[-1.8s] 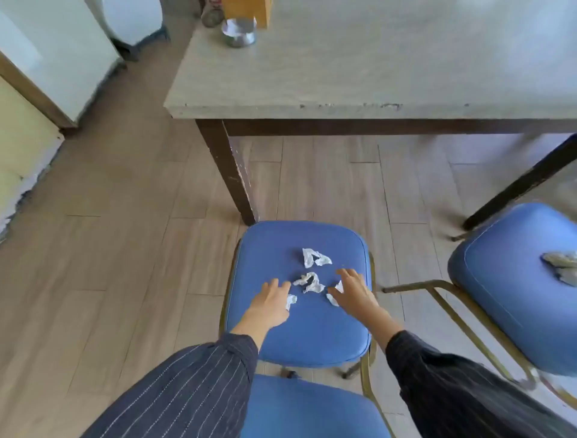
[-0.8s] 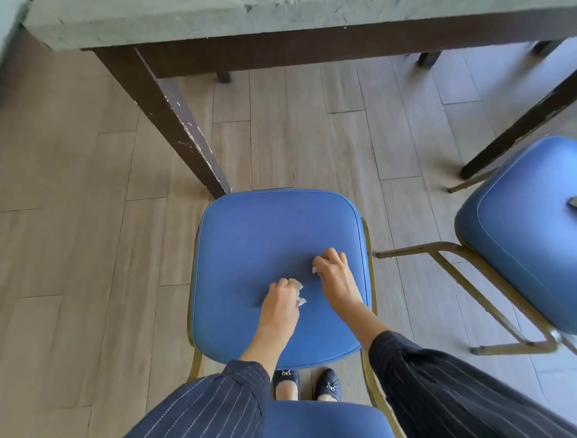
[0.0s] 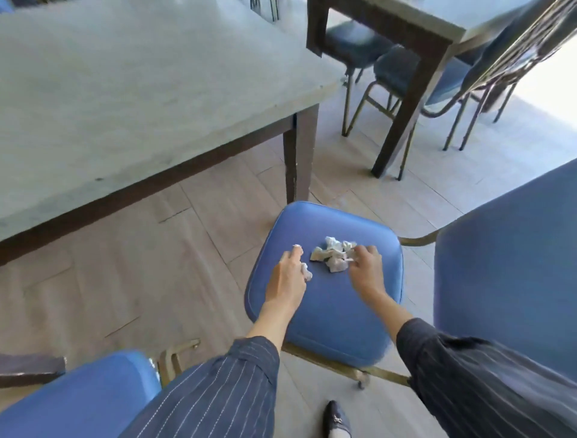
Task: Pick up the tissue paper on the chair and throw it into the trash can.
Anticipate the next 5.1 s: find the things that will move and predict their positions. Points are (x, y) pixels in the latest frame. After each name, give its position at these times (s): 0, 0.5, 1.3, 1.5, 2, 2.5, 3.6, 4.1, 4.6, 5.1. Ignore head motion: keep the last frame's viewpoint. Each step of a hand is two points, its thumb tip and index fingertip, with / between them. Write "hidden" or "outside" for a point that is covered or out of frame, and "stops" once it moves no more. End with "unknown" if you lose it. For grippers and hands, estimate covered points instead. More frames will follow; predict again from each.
crumpled white tissue scraps: (306, 271) (319, 269) outside hidden hidden hidden outside outside outside outside
crumpled beige tissue wad: (334, 254) (329, 267) (29, 362) outside hidden hidden outside outside outside outside
left hand: (294, 271)/(301, 253) (316, 270)/(314, 270) outside unknown
right hand: (356, 265)/(354, 260) (336, 272)/(330, 261) (53, 380)/(62, 358) outside unknown

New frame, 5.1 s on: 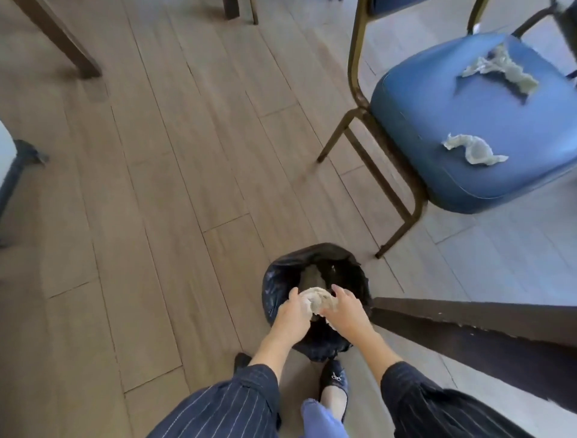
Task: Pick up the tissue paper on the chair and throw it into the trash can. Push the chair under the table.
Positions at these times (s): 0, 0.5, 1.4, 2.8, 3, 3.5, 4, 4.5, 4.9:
crumpled beige tissue wad: (319, 299) (322, 282) (322, 282) (322, 282) (322, 282) hidden hidden hidden hidden
long twisted tissue: (501, 67) (501, 67) (523, 61) (317, 268) (314, 260) hidden hidden hidden hidden
small white tissue: (474, 149) (474, 149) (460, 140) (303, 289) (304, 279) hidden hidden hidden hidden
blue padded chair with gold frame: (460, 113) (460, 113) (460, 113) (460, 113) (460, 113) (460, 113) (460, 113) (446, 106) (459, 120)
left hand: (308, 305)/(295, 285) (309, 204)/(324, 192) (503, 57)/(548, 49) (303, 267)/(329, 260) (276, 249)/(296, 248) outside outside outside outside
right hand: (322, 304)/(332, 284) (338, 212)/(358, 193) (468, 135)/(490, 134) (299, 289)/(321, 294) (279, 286)/(301, 286) outside outside outside outside

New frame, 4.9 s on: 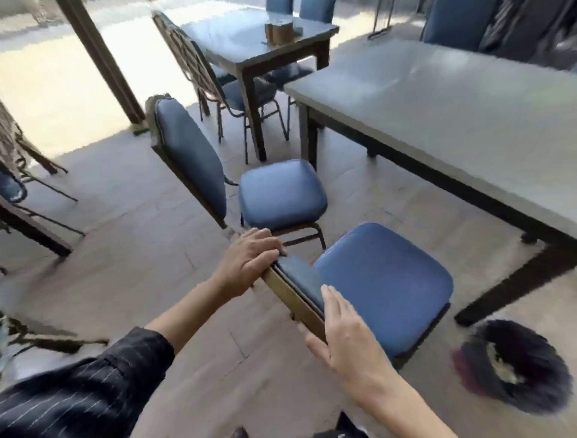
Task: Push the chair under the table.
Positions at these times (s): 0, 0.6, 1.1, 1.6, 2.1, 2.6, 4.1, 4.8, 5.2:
blue padded chair with gold frame: (347, 284) (303, 295) (331, 281) (394, 231) (425, 205) (419, 187) (458, 159) (469, 154) (299, 136)
left hand: (279, 247)/(285, 258) (269, 268)/(290, 252) (316, 266)/(336, 245) (387, 216)/(393, 207) (408, 184)/(410, 184) (394, 157)/(397, 176) (456, 126)/(444, 142) (448, 119)/(444, 133) (311, 138)/(318, 142)
right hand: (299, 328)/(323, 280) (288, 309)/(331, 294) (367, 293)/(397, 289) (434, 238)/(455, 240) (483, 203)/(464, 214) (486, 187)/(463, 208) (528, 159)/(528, 173) (538, 148)/(522, 163) (361, 143)/(362, 135)

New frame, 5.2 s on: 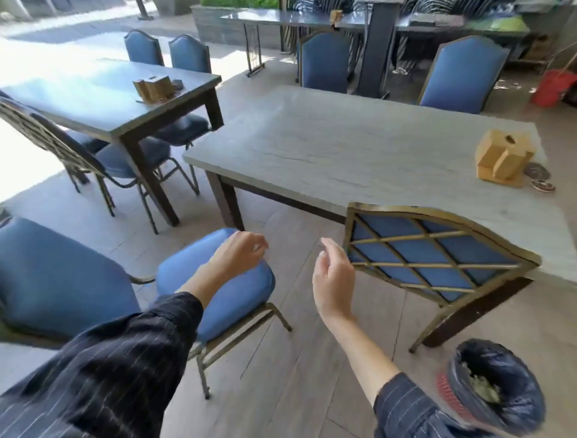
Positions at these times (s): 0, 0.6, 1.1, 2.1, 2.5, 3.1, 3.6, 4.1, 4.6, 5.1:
blue padded chair with gold frame: (153, 289) (99, 304) (86, 284) (99, 277) (147, 284) (199, 264) (232, 245) (248, 241) (268, 238) (285, 237)
left hand: (258, 247)/(266, 248) outside/(1, 269) outside/(15, 231) outside/(14, 239) (34, 235)/(49, 250) (93, 220)/(106, 230) (144, 195)/(150, 204) (163, 188)/(174, 193) (186, 167)/(199, 176) (213, 163)/(224, 167)
right hand: (327, 253)/(323, 239) outside outside/(6, 256) outside/(24, 273) (41, 271)/(78, 281) (137, 249)/(148, 253) (186, 214)/(195, 225) (198, 194)/(201, 214) (229, 181)/(232, 199) (244, 170)/(255, 179)

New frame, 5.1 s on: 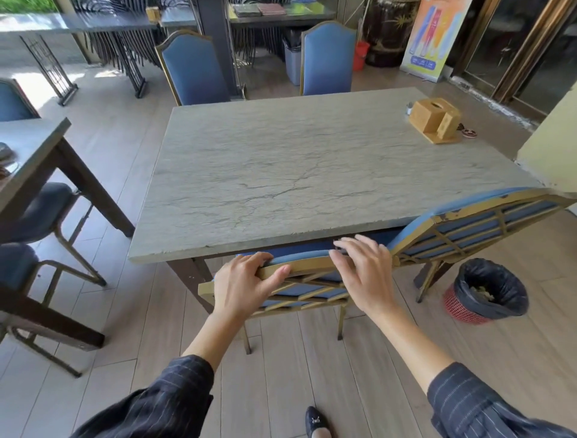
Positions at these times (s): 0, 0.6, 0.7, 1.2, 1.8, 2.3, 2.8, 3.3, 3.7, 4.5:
blue padded chair with gold frame: (302, 280) (302, 271) (303, 268) (285, 249) (276, 207) stops
left hand: (285, 263)/(272, 255) (286, 253)/(266, 261) (285, 250)/(268, 257) (267, 225)/(256, 224) (168, 234)/(171, 238) outside/(7, 272) (53, 177)/(61, 183) (83, 120)/(89, 125) (110, 71)/(115, 76) (172, 22)/(178, 22)
right hand: (335, 249)/(332, 249) (335, 237)/(336, 238) (335, 234)/(336, 235) (318, 210)/(316, 215) (210, 219)/(212, 230) (42, 248)/(51, 249) (104, 173)/(113, 173) (113, 119)/(119, 122) (134, 76)/(137, 80) (162, 31)/(174, 36)

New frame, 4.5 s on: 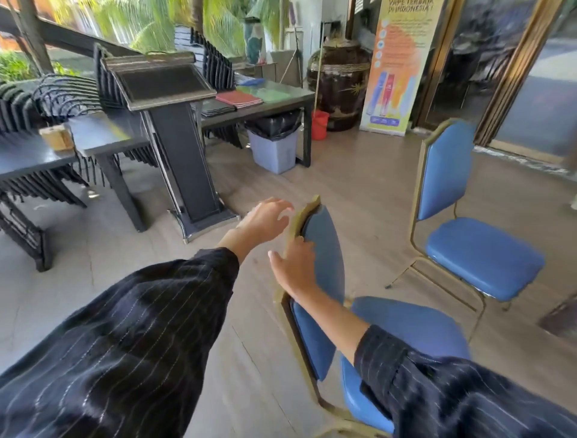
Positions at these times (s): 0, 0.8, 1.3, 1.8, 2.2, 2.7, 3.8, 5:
blue padded chair with gold frame: (352, 321) (340, 287) (335, 268) (341, 248) (362, 232) (401, 231) (477, 243) (519, 286)
left hand: (284, 216)/(290, 208) (315, 206)/(321, 215) (300, 204)/(324, 215) (318, 195)/(337, 202) (350, 176)/(365, 185) (394, 180)/(405, 188) (480, 188)/(496, 206) (538, 223)/(554, 240)
right hand: (273, 250)/(296, 246) (292, 237)/(311, 255) (292, 226)/(315, 247) (305, 198)/(332, 237) (337, 185)/(349, 221) (382, 186)/(385, 221) (464, 195)/(473, 227) (532, 246)/(559, 280)

